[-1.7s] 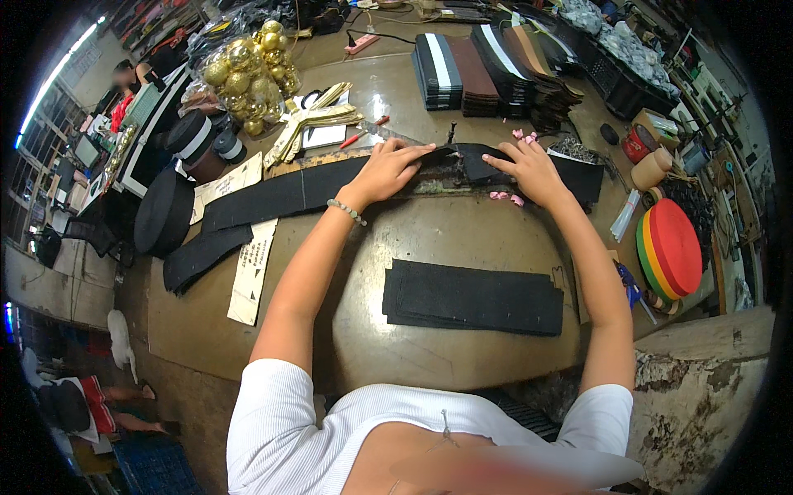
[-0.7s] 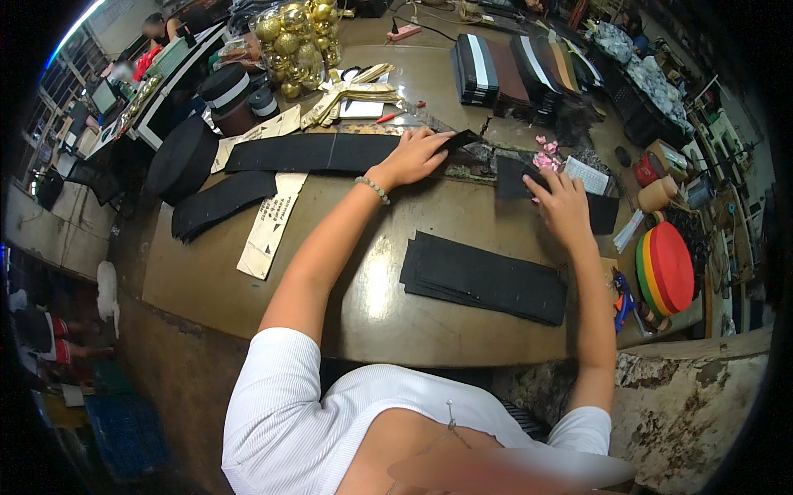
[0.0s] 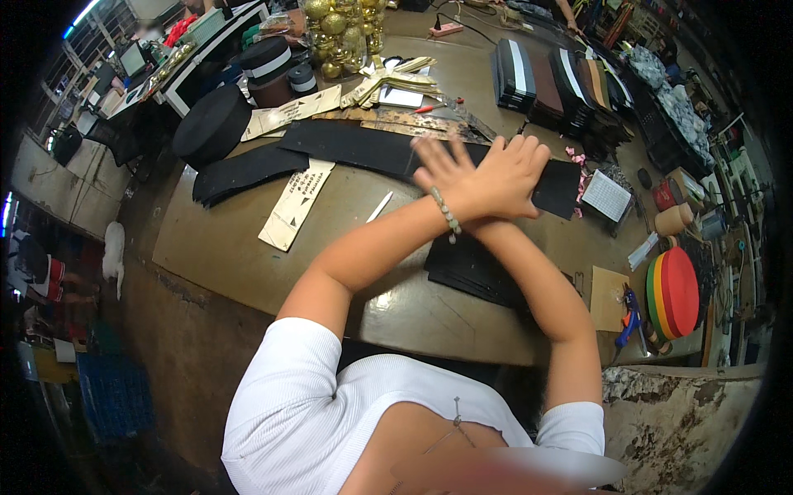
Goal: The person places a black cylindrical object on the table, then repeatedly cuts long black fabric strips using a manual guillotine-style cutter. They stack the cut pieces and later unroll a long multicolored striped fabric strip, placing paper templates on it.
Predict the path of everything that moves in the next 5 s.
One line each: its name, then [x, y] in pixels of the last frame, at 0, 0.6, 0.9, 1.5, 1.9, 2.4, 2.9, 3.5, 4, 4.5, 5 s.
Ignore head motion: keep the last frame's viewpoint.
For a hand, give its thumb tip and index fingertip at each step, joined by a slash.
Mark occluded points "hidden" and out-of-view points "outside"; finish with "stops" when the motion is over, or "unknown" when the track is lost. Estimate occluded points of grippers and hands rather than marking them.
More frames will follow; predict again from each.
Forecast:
short black fabric piece: [547, 242] [510, 276] [510, 276] [510, 276] [510, 276] [510, 276] [510, 276] [510, 276] [510, 276] [510, 276] hidden
long black fabric strip: [415, 158] [519, 140] [522, 134] [514, 143] [513, 144] [513, 144] [475, 139] [437, 138] [439, 137] [429, 145] [499, 272]
short black fabric piece: hidden hidden hidden hidden hidden hidden hidden [572, 175] [584, 188] [590, 208] hidden
stack of black fabric pieces: [477, 269] [477, 269] [477, 269] [477, 269] [477, 269] [477, 269] [477, 269] [477, 269] [477, 269] [477, 269] [498, 278]
left hand: [531, 212]/[537, 157] [487, 162]/[501, 137] [492, 143]/[511, 134] unknown
right hand: [426, 186]/[420, 165] [568, 155]/[548, 140] [567, 152]/[540, 138] [559, 157]/[534, 145] [559, 162]/[533, 150] [557, 165]/[530, 151] [565, 166]/[544, 148] [563, 173]/[541, 157] [559, 183]/[541, 163] [565, 203]/[548, 184] [449, 374]/[461, 329]

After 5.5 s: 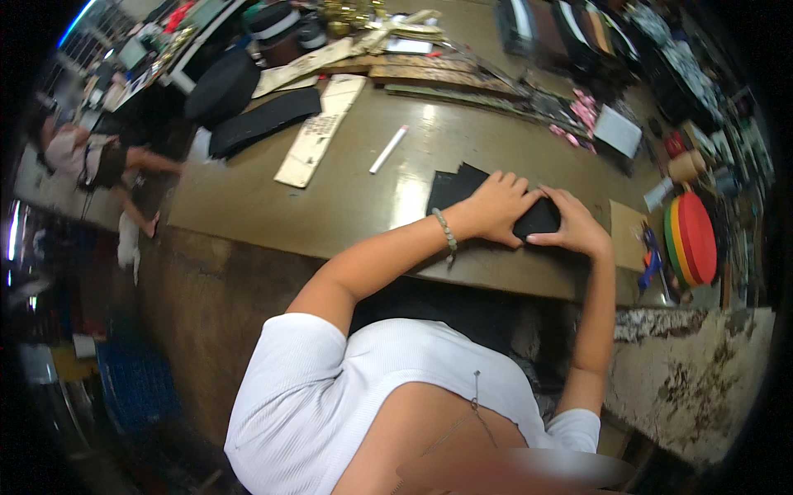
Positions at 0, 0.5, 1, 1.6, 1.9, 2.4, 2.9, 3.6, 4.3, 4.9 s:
stack of black fabric pieces: [493, 208] [462, 198] [470, 210] [469, 203] [498, 156] [439, 208] [293, 114] [281, 126] [485, 218] [464, 222]
stack of black fabric pieces: [263, 120] [263, 120] [263, 120] [263, 120] [263, 120] [263, 120] [263, 120] [271, 140] hidden hidden
left hand: [513, 241]/[536, 193] [464, 218]/[459, 183] [398, 215]/[396, 167] [408, 212]/[394, 157] [448, 214]/[437, 173] [367, 222]/[354, 203] [258, 137]/[258, 104] [262, 145]/[255, 122] [440, 223]/[465, 185] [402, 220]/[406, 164]
right hand: [533, 244]/[541, 190] [514, 232]/[522, 204] [536, 233]/[552, 195] [455, 223]/[446, 195] [474, 181]/[498, 145] [483, 209]/[487, 184] [305, 103]/[330, 87] [291, 127]/[279, 104] [533, 247]/[533, 214] [527, 253]/[544, 211]

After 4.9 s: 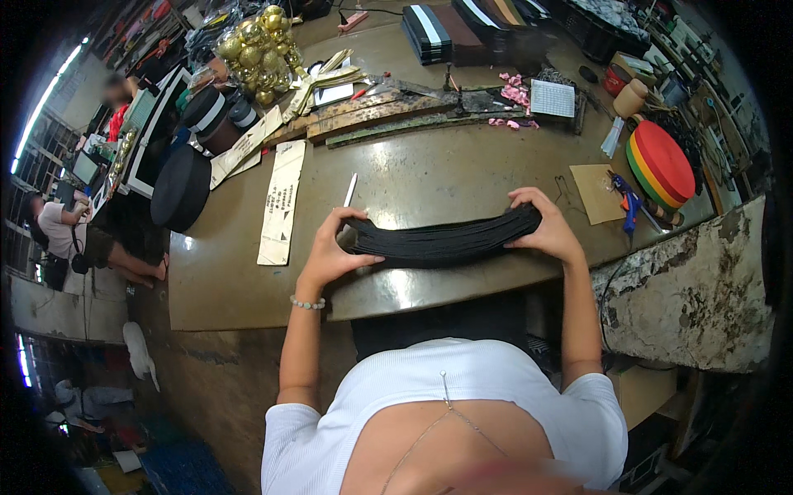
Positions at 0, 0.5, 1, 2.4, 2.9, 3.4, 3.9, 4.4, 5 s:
stack of black fabric pieces: [440, 241] [435, 225] [424, 225] [441, 223] [413, 232] [342, 56] [329, 102] [384, 30] [427, 19]
left hand: [382, 263]/[367, 211] [390, 249]/[367, 220] [391, 253]/[366, 229] [388, 248]/[366, 219] [320, 235]/[308, 202] [313, 28]/outside [305, 14]/outside outside [383, 7]/[356, 1]
right hand: [507, 249]/[509, 204] [502, 232]/[507, 184] [458, 240]/[450, 204] [498, 244]/[510, 210] [511, 235]/[517, 213] [506, 151]/[525, 52] [392, 225]/[389, 176] [464, 165]/[477, 120] [436, 23]/[437, 28]

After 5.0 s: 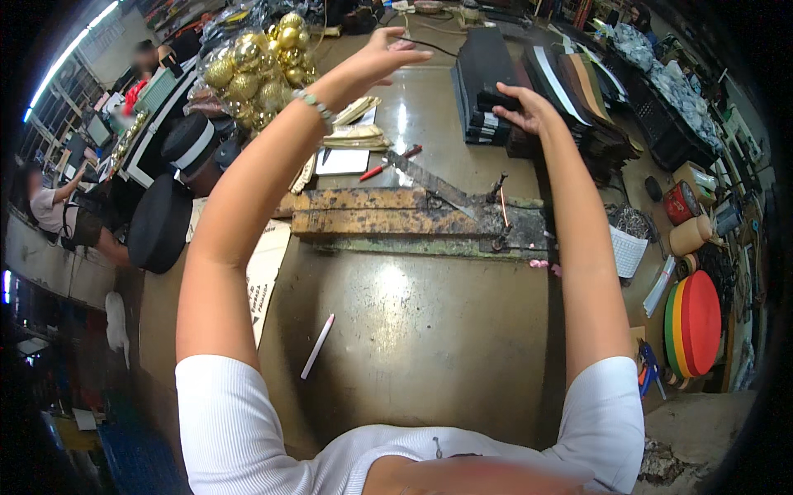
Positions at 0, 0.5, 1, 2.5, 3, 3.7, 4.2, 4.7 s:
white marking pen: [317, 346] [317, 346] [317, 346] [310, 353] [374, 389] [391, 415] [405, 419] [688, 333]
cardboard template with writing and arrows: [265, 275] [265, 275] [265, 275] [265, 275] [265, 275] [268, 310] [234, 280] [221, 262]
left hand: [432, 52]/[399, 31] [438, 121]/[437, 106] [475, 136]/[461, 68] [309, 334]/[288, 307] [312, 333]/[280, 301] [267, 346]/[252, 308] [215, 308]/[212, 278] [251, 290]/[250, 269]
right hand: [498, 83]/[497, 88] [496, 82]/[498, 91] [492, 88]/[494, 105] [497, 395]/[493, 386] [397, 395]/[397, 383] [394, 401]/[399, 395] [386, 402]/[386, 394] [693, 327]/[680, 330]

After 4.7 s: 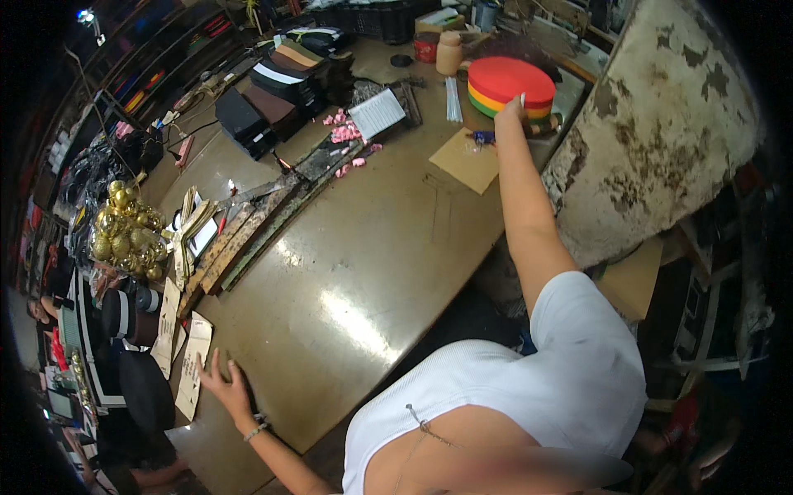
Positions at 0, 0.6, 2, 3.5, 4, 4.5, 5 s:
white marking pen: [522, 99] [538, 78] hidden [380, 95] [465, 81] [510, 142] [522, 149]
roll of red, yellow and green striped webbing: [511, 88] [514, 83] [371, 229] [342, 237] [348, 236] [362, 247] [359, 249]
blue glue gun: [486, 137] [486, 137] [486, 137] [486, 137] [486, 137] [498, 128] [522, 129]
left hand: [226, 366]/[213, 352] [220, 371]/[216, 361] [370, 291]/[294, 257] [379, 295]/[330, 240] [368, 288]/[319, 239] [355, 278]/[309, 236] [354, 277]/[309, 234]
right hand: [515, 91]/[514, 105] [528, 73]/[524, 82] [458, 159]/[442, 166] [371, 94]/[366, 92] [449, 72]/[453, 72] [504, 136]/[513, 139] [514, 141]/[524, 142]

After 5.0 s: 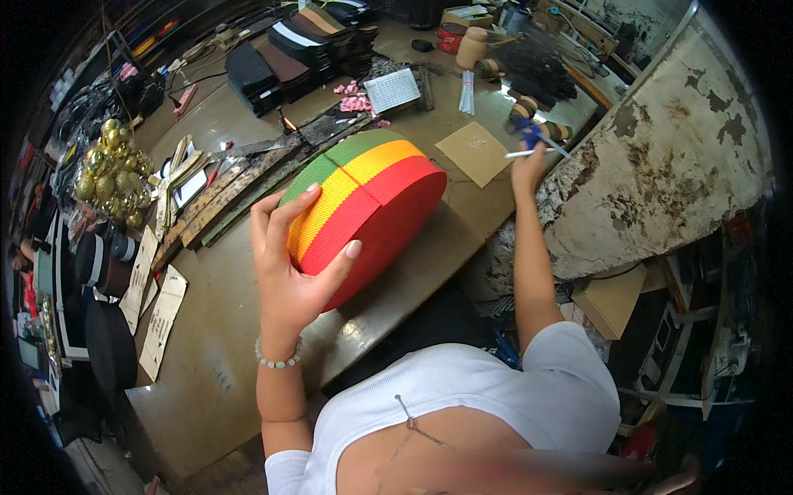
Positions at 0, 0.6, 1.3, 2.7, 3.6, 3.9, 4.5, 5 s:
white marking pen: [525, 153] [461, 194] [544, 142] [494, 95] [511, 82] [511, 86] [406, 226] [344, 332]
roll of red, yellow and green striped webbing: [362, 217] [395, 183] [365, 216] [482, 120] [521, 82] [528, 84] [460, 103] [487, 108]
blue glue gun: [532, 134] [507, 132] [554, 130] hidden hidden [546, 142] stops
left hand: [350, 246]/[310, 192] [378, 234]/[326, 177] [362, 271]/[308, 221] [202, 380]/[221, 374] [188, 413]/[198, 425] [185, 414]/[192, 424] [186, 416]/[176, 424] [173, 326]/[161, 319]
right hand: [521, 143]/[530, 147] [439, 180]/[436, 138] [545, 132]/[564, 136] [459, 94]/[464, 68] [494, 82]/[504, 65] [491, 80]/[502, 68] [372, 241]/[346, 227] [333, 347]/[302, 347]

